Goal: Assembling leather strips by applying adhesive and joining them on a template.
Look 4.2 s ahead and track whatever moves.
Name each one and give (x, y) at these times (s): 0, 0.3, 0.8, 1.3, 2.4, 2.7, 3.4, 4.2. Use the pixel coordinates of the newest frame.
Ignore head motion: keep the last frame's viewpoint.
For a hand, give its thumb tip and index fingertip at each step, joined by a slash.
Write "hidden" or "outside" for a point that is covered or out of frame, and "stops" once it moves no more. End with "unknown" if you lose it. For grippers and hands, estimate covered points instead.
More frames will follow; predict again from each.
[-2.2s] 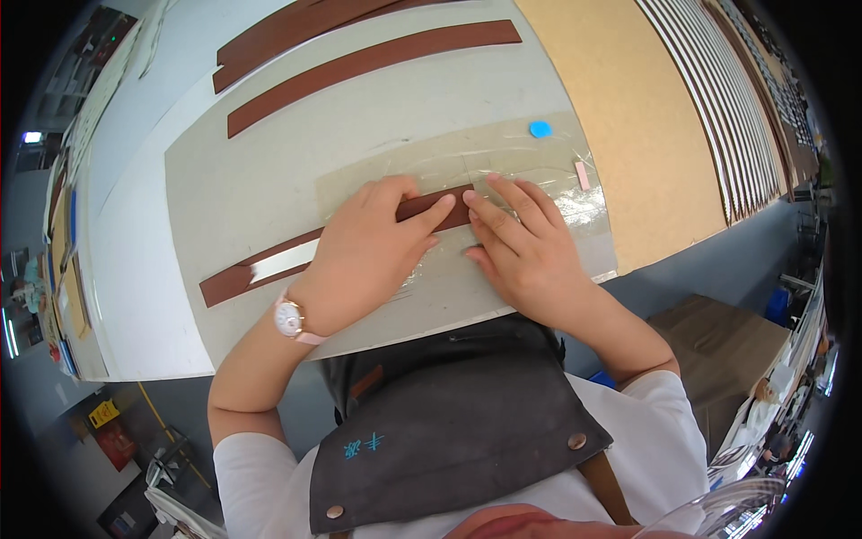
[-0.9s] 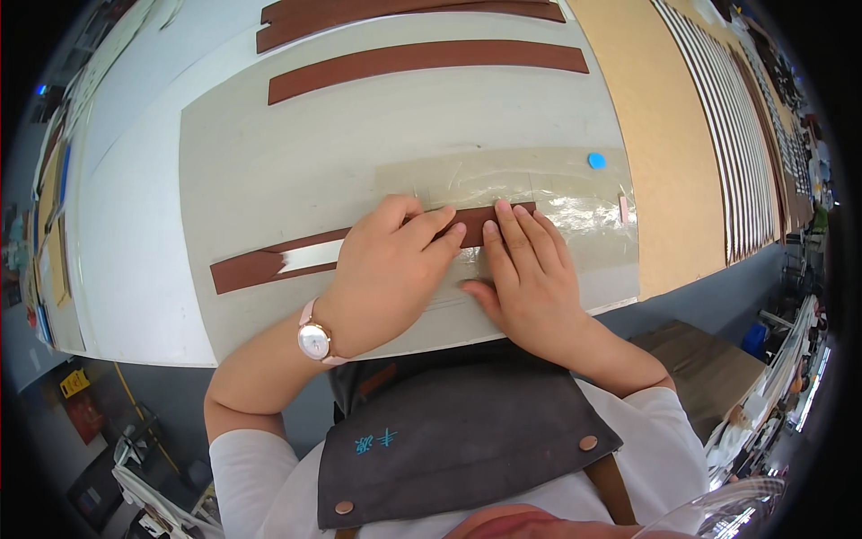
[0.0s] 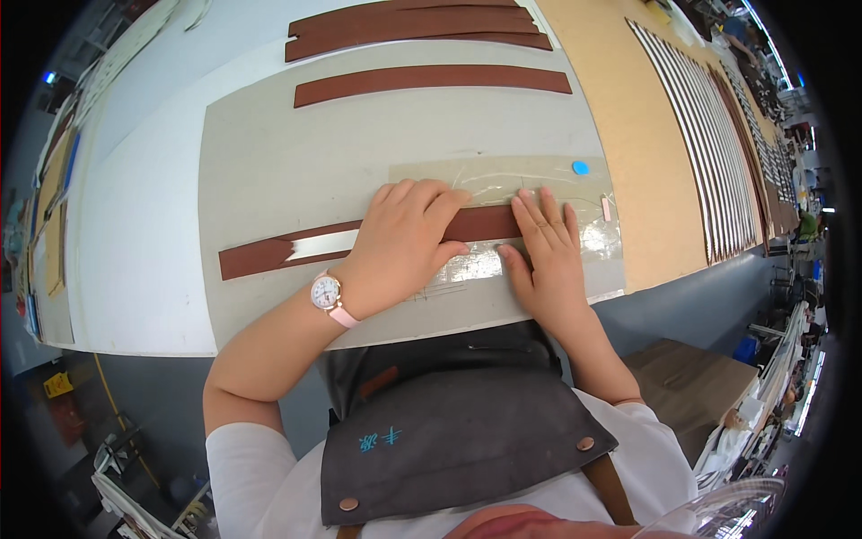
short folded brown leather strip: (384, 234) (375, 247) (376, 223) (382, 219) (399, 217) (421, 216) (405, 222) (406, 223)
left hand: (456, 248)/(463, 213) (460, 261)/(470, 224) (474, 258)/(490, 245) (440, 235)/(454, 221) (417, 239)/(442, 201) (437, 240)/(459, 210) (433, 247)/(454, 219) (433, 247)/(455, 219)
right hand: (499, 249)/(517, 197) (519, 231)/(523, 206) (522, 244)/(528, 264) (500, 238)/(510, 262) (499, 250)/(504, 215) (511, 264)/(518, 234) (515, 262)/(519, 227) (524, 254)/(523, 224)

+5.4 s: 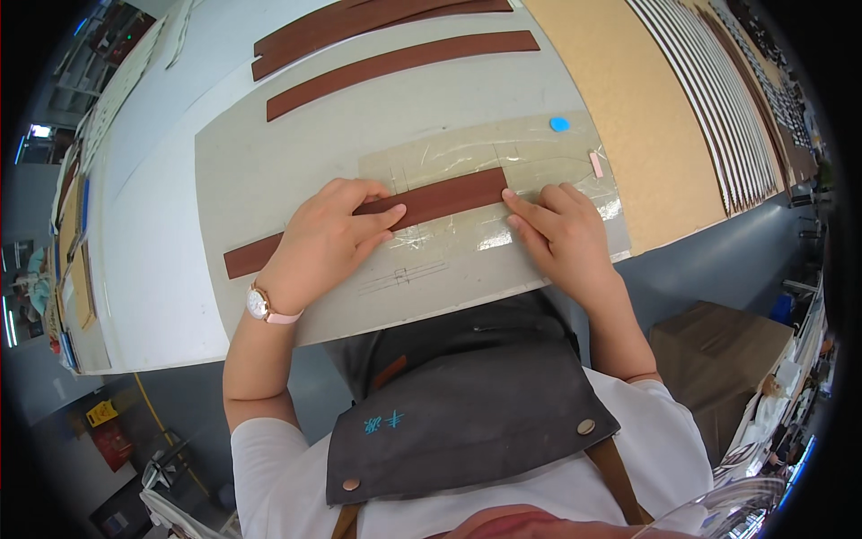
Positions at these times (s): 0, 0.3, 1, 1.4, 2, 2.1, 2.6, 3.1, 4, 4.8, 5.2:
short folded brown leather strip: (366, 216) (367, 214) (366, 220) (360, 226) (358, 228) (359, 226) (358, 226) (357, 227) stops
small blue marking chalk: (559, 124) (559, 124) (548, 125) (434, 216) (431, 221) (428, 219) hidden hidden hidden (419, 188) (418, 193)
right hand: (514, 221)/(507, 196) (538, 199)/(528, 170) (547, 130)/(546, 126) (437, 226)/(431, 211) (443, 236)/(432, 222) (443, 233)/(432, 219) (438, 233)/(433, 226) (439, 236)/(431, 226) (438, 236)/(430, 228) (437, 197)/(426, 178) (434, 210)/(421, 193)

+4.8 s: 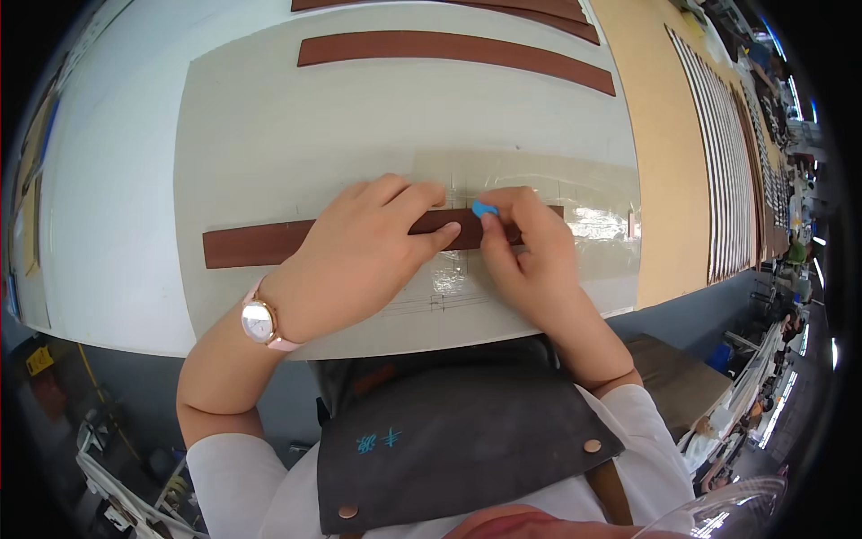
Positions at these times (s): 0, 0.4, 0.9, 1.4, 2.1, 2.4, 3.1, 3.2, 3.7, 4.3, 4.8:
small blue marking chalk: (483, 209) (474, 211) hidden hidden (482, 201) (484, 210) (479, 243) (480, 243) hidden hidden (533, 231)
right hand: (493, 221)/(493, 200) (480, 230)/(477, 211) (474, 229)/(477, 218) unknown

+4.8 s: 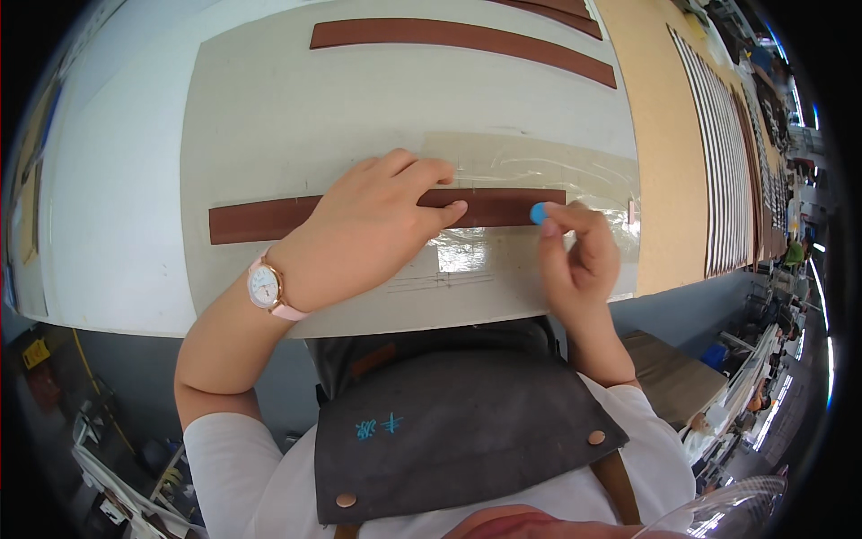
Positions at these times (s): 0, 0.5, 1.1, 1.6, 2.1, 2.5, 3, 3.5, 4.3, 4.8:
short folded brown leather strip: (391, 212) (398, 200) (412, 171) (449, 48) (447, 50) (451, 50) (454, 47) outside outside outside
small blue marking chalk: (539, 213) (643, 211) (624, 204) (620, 206) (619, 205) (619, 203) (620, 204) (616, 206) (622, 214) (618, 219)
long pointed leather strap with white backing: hidden hidden (732, 174) (732, 174) (732, 174) (732, 174) (732, 174) (732, 174) (732, 174) (706, 150)
left hand: (420, 230)/(455, 209) (413, 228)/(457, 192) (422, 179)/(468, 159) (440, 63)/(461, 21) (289, 80)/(265, 23) (299, 72)/(290, 26) (309, 64)/(301, 41) outside outside (719, 449)/(741, 443)
right hand: (542, 223)/(543, 211) (642, 215)/(643, 204) (618, 209)/(619, 196) (612, 213)/(614, 198) (613, 211)/(614, 197) (616, 207)/(615, 195) (616, 208)/(615, 195) (609, 213)/(613, 199) (624, 223)/(632, 203) (681, 209)/(696, 211)

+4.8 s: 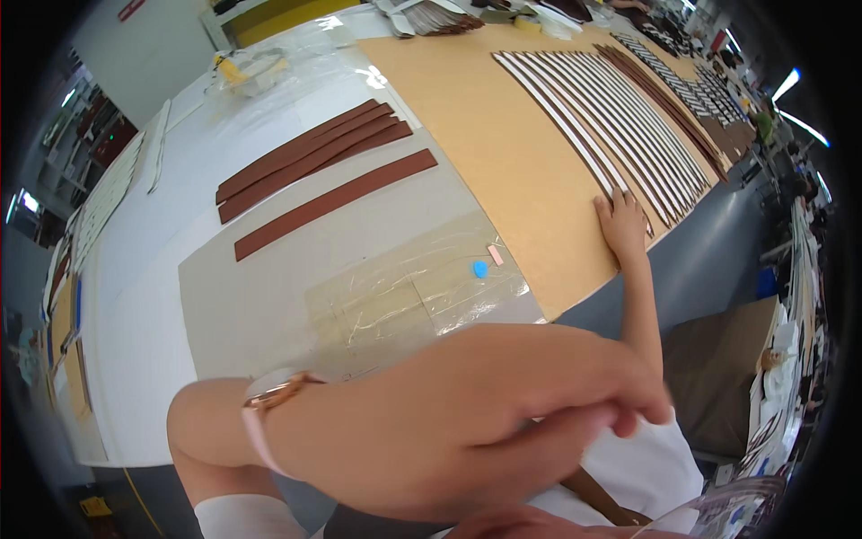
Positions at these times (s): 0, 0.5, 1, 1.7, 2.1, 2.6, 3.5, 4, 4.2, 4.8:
long pointed leather strap with white backing: (566, 135) (530, 166) (539, 187) (539, 187) (539, 187) (539, 187) (539, 187) (536, 182) (542, 183) (352, 292)
long pointed leather strap with white backing: (580, 132) (545, 153) (554, 169) stops
long pointed leather strap with white backing: (606, 131) (606, 131) (611, 136) (562, 161) stops
long pointed leather strap with white backing: (614, 128) (614, 128) (620, 133) (582, 161) stops
long pointed leather strap with white backing: (622, 125) (622, 125) (630, 131) (591, 158) (590, 160) (595, 160) (589, 153) stops
left hand: (567, 428)/(639, 403) (647, 439)/(690, 434) (441, 406)/(446, 305) (457, 379)/(475, 324) (419, 374)/(443, 342) (384, 382)/(401, 365) (303, 370)/(314, 357) (307, 367)/(318, 356) (351, 370)/(360, 345) (281, 194)/(272, 139)
right hand: (599, 202)/(619, 190) (586, 234)/(591, 216) (619, 149)/(636, 147) (573, 186)/(597, 176) (648, 252)/(659, 243) (638, 244)/(661, 220) (640, 229)/(638, 230) (617, 260)/(632, 262) (599, 276)/(613, 274) (623, 445)/(614, 437)

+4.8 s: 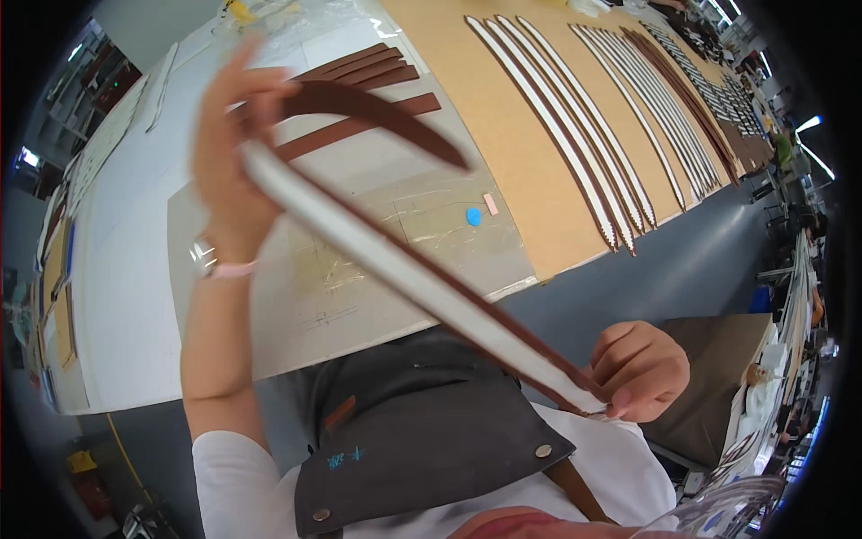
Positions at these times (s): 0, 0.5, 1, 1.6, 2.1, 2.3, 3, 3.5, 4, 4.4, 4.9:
small blue marking chalk: (473, 216) (473, 216) (477, 198) (475, 180) stops
long pointed leather strap with white backing: (330, 222) (329, 302) (327, 303) (333, 271) stops
left hand: (265, 115)/(260, 54) (213, 335)/(220, 299) (219, 331)/(221, 299) (221, 317)/(226, 279) (226, 311)/(228, 275) (243, 310)/(236, 276) (263, 311)/(247, 284) (299, 285)/(306, 265) (372, 262)/(398, 246) (390, 233)/(413, 221) (404, 259)/(419, 234)
right hand: (610, 425)/(602, 415) (481, 236)/(476, 227) (482, 231)/(477, 215) (470, 272)/(470, 237) (453, 278)/(469, 230) (456, 275)/(469, 230) stops

